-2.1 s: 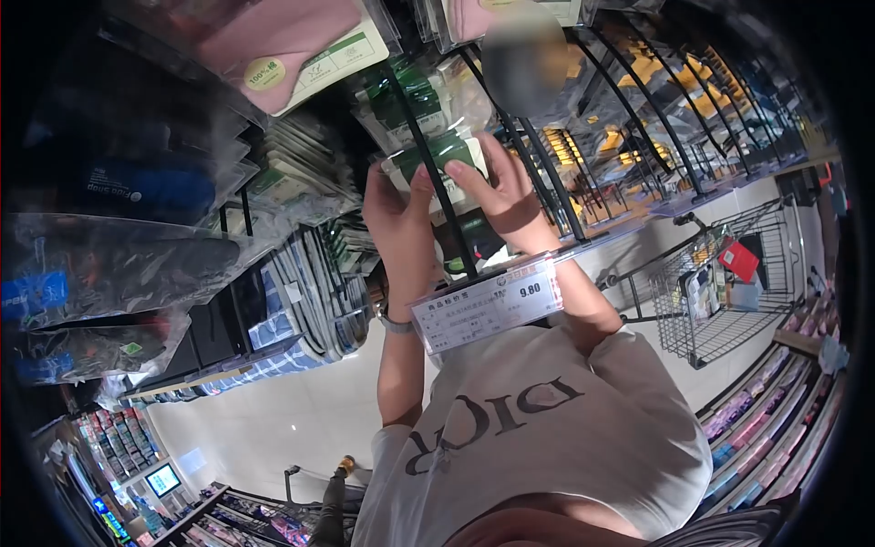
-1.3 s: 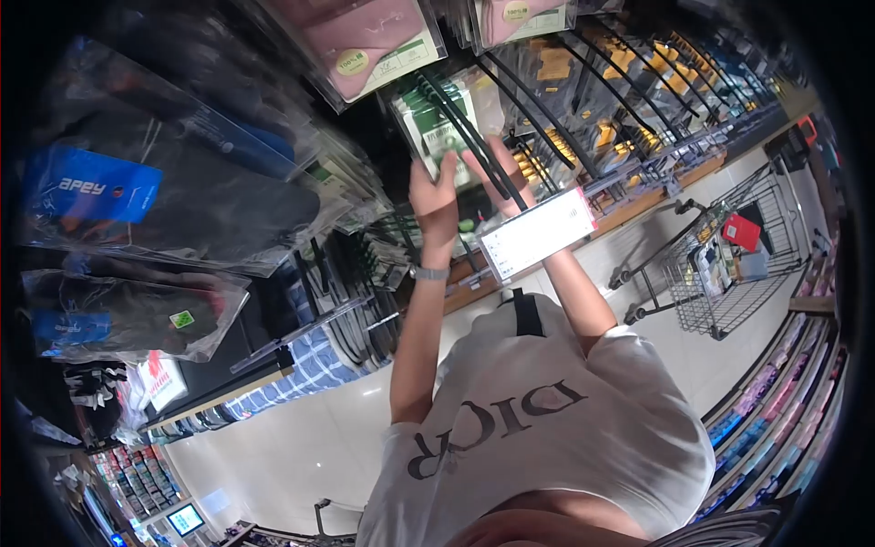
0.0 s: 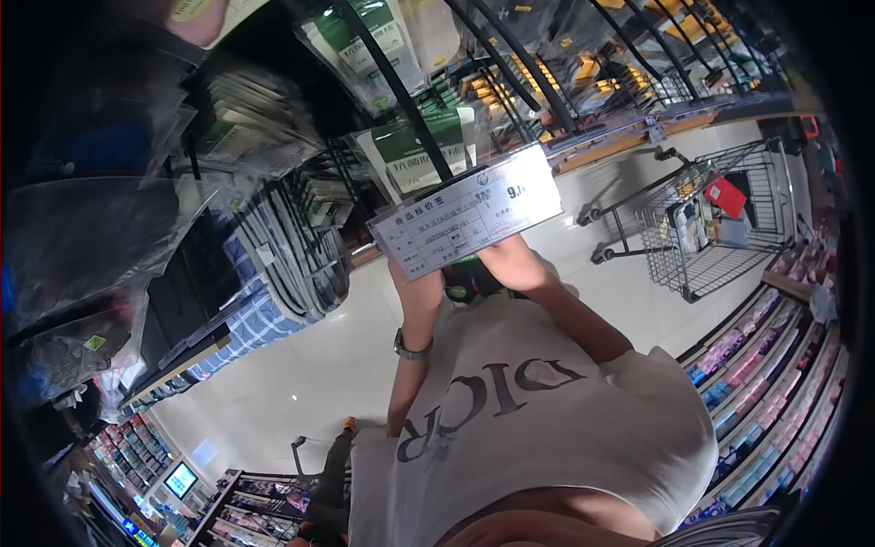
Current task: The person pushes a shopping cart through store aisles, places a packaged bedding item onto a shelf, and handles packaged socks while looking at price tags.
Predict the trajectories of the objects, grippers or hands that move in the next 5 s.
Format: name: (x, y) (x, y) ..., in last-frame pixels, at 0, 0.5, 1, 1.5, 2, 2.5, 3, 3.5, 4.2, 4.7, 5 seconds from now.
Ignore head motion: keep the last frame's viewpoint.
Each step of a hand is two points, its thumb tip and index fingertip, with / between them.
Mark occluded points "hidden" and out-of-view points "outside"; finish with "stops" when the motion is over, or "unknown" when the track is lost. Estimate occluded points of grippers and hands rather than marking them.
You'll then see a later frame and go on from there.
black socks with green label: (444, 205) (472, 289) (444, 182) (420, 172) (436, 167) (429, 151) (387, 72) (389, 74) hidden hidden hidden
left hand: (430, 246)/(420, 226) (450, 283)/(427, 261) (439, 217)/(414, 201) (407, 183)/(384, 181) (425, 186)/(404, 179) (422, 171)/(400, 171) (370, 81)/(360, 87) (378, 141)/(335, 126) (526, 245)/(529, 250) (608, 258)/(609, 262) (626, 240)/(628, 245)
right hand: (459, 233)/(461, 204) (473, 278)/(465, 244) (472, 218)/(466, 178) (435, 208)/(418, 162) (448, 202)/(439, 161) (434, 157)/(427, 144) (394, 67)/(394, 54) (441, 90)/(467, 75) (596, 316)/(607, 305) (673, 336)/(681, 329) (693, 301)/(695, 294)

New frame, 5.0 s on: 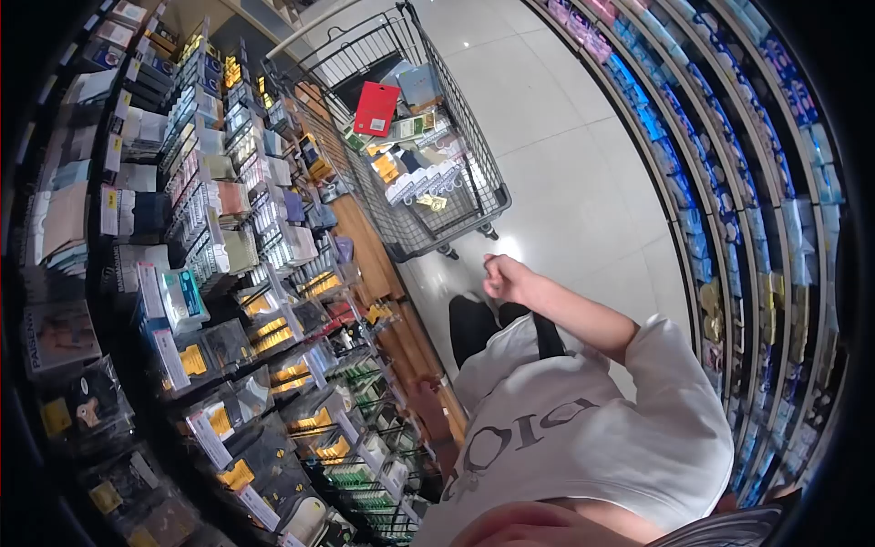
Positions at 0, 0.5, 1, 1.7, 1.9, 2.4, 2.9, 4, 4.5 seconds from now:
metal shopping cart: (407, 144) (400, 131) (408, 134) (409, 146) (408, 143) (406, 147) (408, 148) (399, 140) (381, 123)
red flat package: (376, 109) (376, 109) (376, 109) (364, 123) (403, 175) (405, 196) stops
dark striped socks with yellow label: hidden hidden hidden hidden hidden hidden (416, 163) (414, 156) (392, 93)
light gray socks with green label: hidden (402, 127) (402, 127) (402, 127) (402, 127) (393, 132) (399, 149) (400, 135) (386, 55)
left hand: (423, 382)/(429, 377) (366, 222)/(356, 218) (345, 178)/(349, 186) (344, 179)/(345, 186) (343, 179)/(343, 186) (342, 181)/(343, 186) (343, 185)/(345, 191) (346, 192)/(343, 198) (348, 149)/(333, 152)
right hand: (489, 277)/(483, 259) (440, 242)/(436, 230) (452, 171)/(451, 165) (370, 107)/(363, 100) (414, 157)/(409, 158) (399, 136)/(400, 113) (404, 153)/(414, 154) (401, 139)/(410, 142) (394, 62)/(396, 66)

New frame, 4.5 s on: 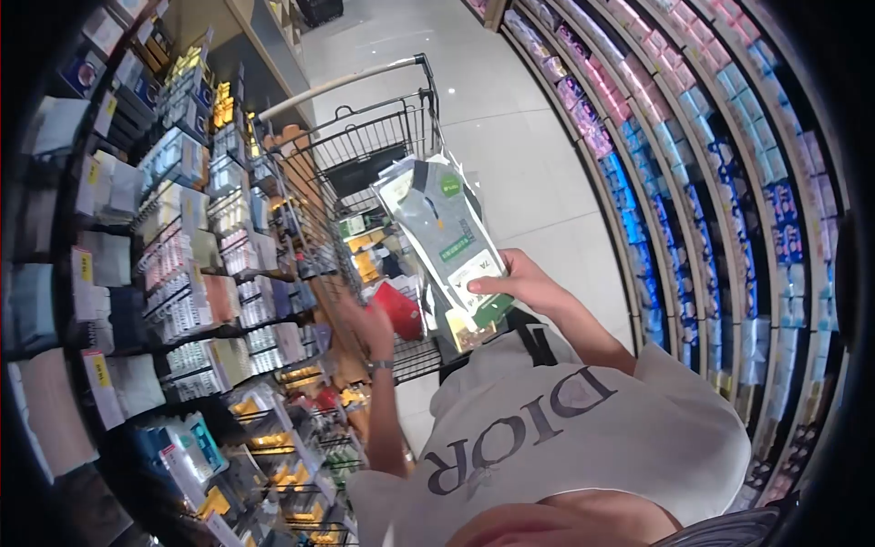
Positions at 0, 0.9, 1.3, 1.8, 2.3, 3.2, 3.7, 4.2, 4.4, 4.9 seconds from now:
dark striped socks with yellow label: (462, 325) (633, 388) (577, 463) outside outside outside outside outside outside outside
light gray socks with green label: (448, 243) (612, 308) (550, 365) (536, 390) (484, 475) (517, 494) (512, 438) (431, 438) (424, 430) (434, 390)
black socks with green label: (407, 219) (560, 390) (528, 486) outside outside outside outside outside outside outside
left hand: (366, 296)/(346, 291) (562, 411)/(555, 388) (551, 494)/(522, 493) outside outside outside outside outside outside outside
right hand: (471, 288)/(462, 273) (650, 374)/(635, 353) (606, 446)/(582, 435) outside outside outside outside outside outside outside

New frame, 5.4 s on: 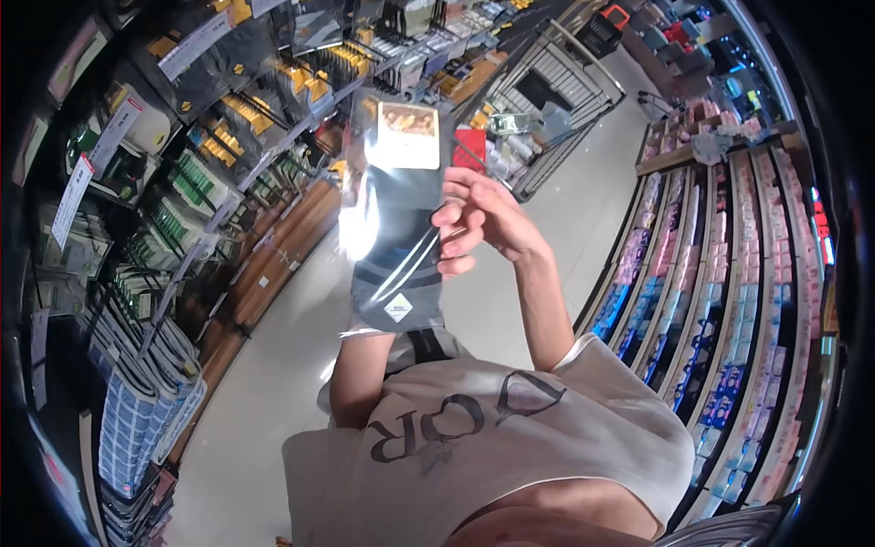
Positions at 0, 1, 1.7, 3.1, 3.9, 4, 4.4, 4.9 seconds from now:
dark striped socks with yellow label: (401, 219) (329, 313) (328, 181) (191, 187) (137, 205) (136, 198) (136, 207) (112, 232)
left hand: (358, 182)/(450, 215) (239, 276)/(265, 240) (283, 197)/(284, 158) (180, 158)/(183, 141) (122, 194)/(144, 153) (124, 188)/(147, 148) (122, 195)/(144, 158) (98, 221)/(120, 179)
right hand: (470, 181)/(443, 175) (306, 211)/(283, 208) (338, 138)/(322, 144) (207, 100)/(202, 128) (197, 194)/(151, 188) (181, 195)/(143, 179) (187, 209)/(162, 196) (146, 136)/(149, 144)

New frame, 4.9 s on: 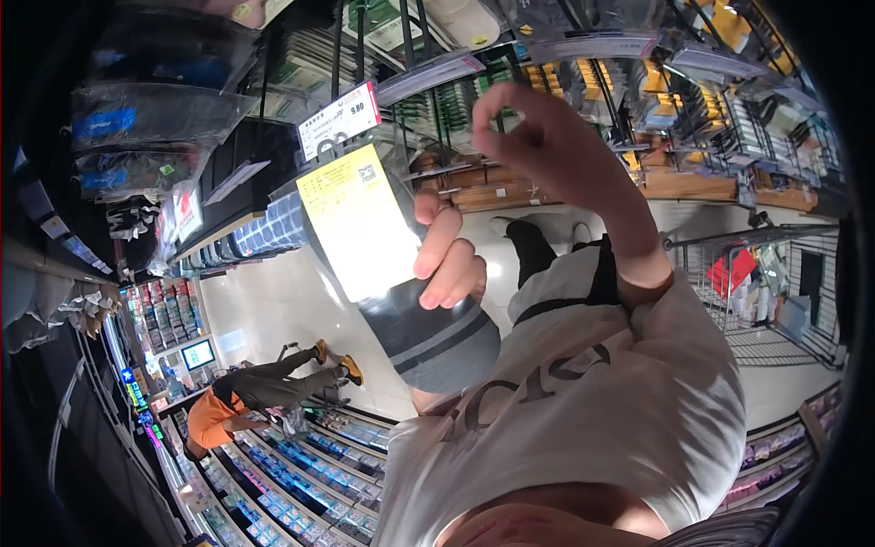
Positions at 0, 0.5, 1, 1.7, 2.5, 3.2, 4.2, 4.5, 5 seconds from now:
dark striped socks with yellow label: (390, 273) (390, 261) (366, 276) (338, 186) (357, 179) (329, 215) (363, 191) (390, 226) (476, 229)
white 9.80 price tag: (339, 120) (339, 120) (339, 120) (340, 120) (337, 122) (299, 139) (316, 129) (316, 129) hidden
white 15.50 price tag: (427, 77) (428, 89) (430, 85) (422, 84) (411, 89) hidden hidden hidden hidden
left hand: (372, 224)/(423, 213) (365, 224)/(421, 212) (337, 258)/(384, 198) (303, 156)/(327, 131) (309, 160)/(337, 128) (298, 176)/(319, 153) (324, 163)/(335, 157) (368, 197)/(368, 195) (440, 212)/(450, 190)
right hand: (477, 146)/(476, 141) (467, 87)/(472, 106) (475, 77)/(480, 97) (474, 84)/(473, 88) (317, 68)/(349, 42) (298, 81)/(317, 57) (216, 128)/(227, 78) (408, 197)/(450, 136) (491, 136)/(476, 141)

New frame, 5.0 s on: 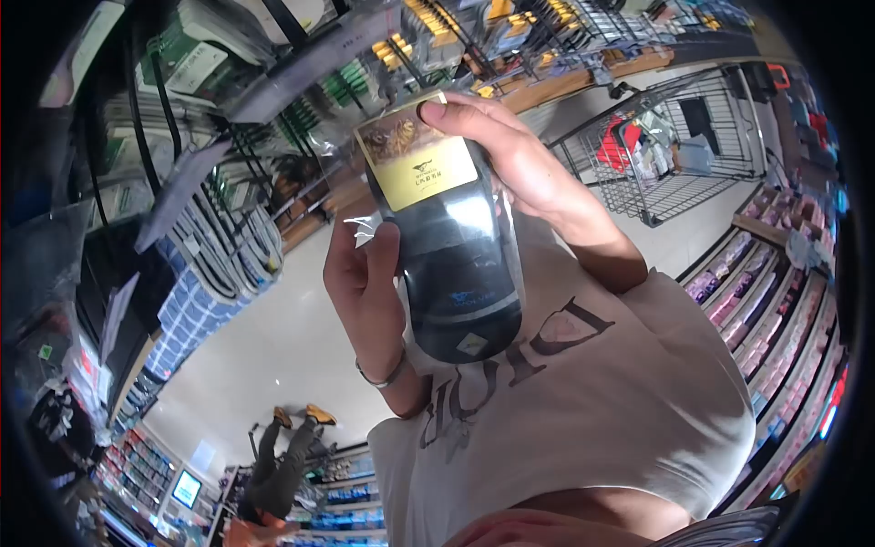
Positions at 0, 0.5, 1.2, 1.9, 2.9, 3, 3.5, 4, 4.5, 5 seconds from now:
dark striped socks with yellow label: (444, 226) (431, 201) (338, 71) outside hidden hidden hidden hidden hidden hidden
left hand: (385, 227)/(378, 194) (396, 211)/(384, 192) (300, 64)/(304, 51) outside (576, 258)/(578, 259) (581, 269)/(582, 269) (512, 212)/(512, 208) (563, 193)/(562, 191) (669, 138)/(670, 139) (682, 152)/(679, 146)
right hand: (431, 105)/(397, 120) (426, 181)/(401, 147) (344, 53)/(335, 35) outside (603, 258)/(604, 252) (608, 263)/(609, 256) (660, 272)/(659, 271) (656, 245)/(657, 246) (709, 220)/(708, 220) (704, 180)/(704, 181)

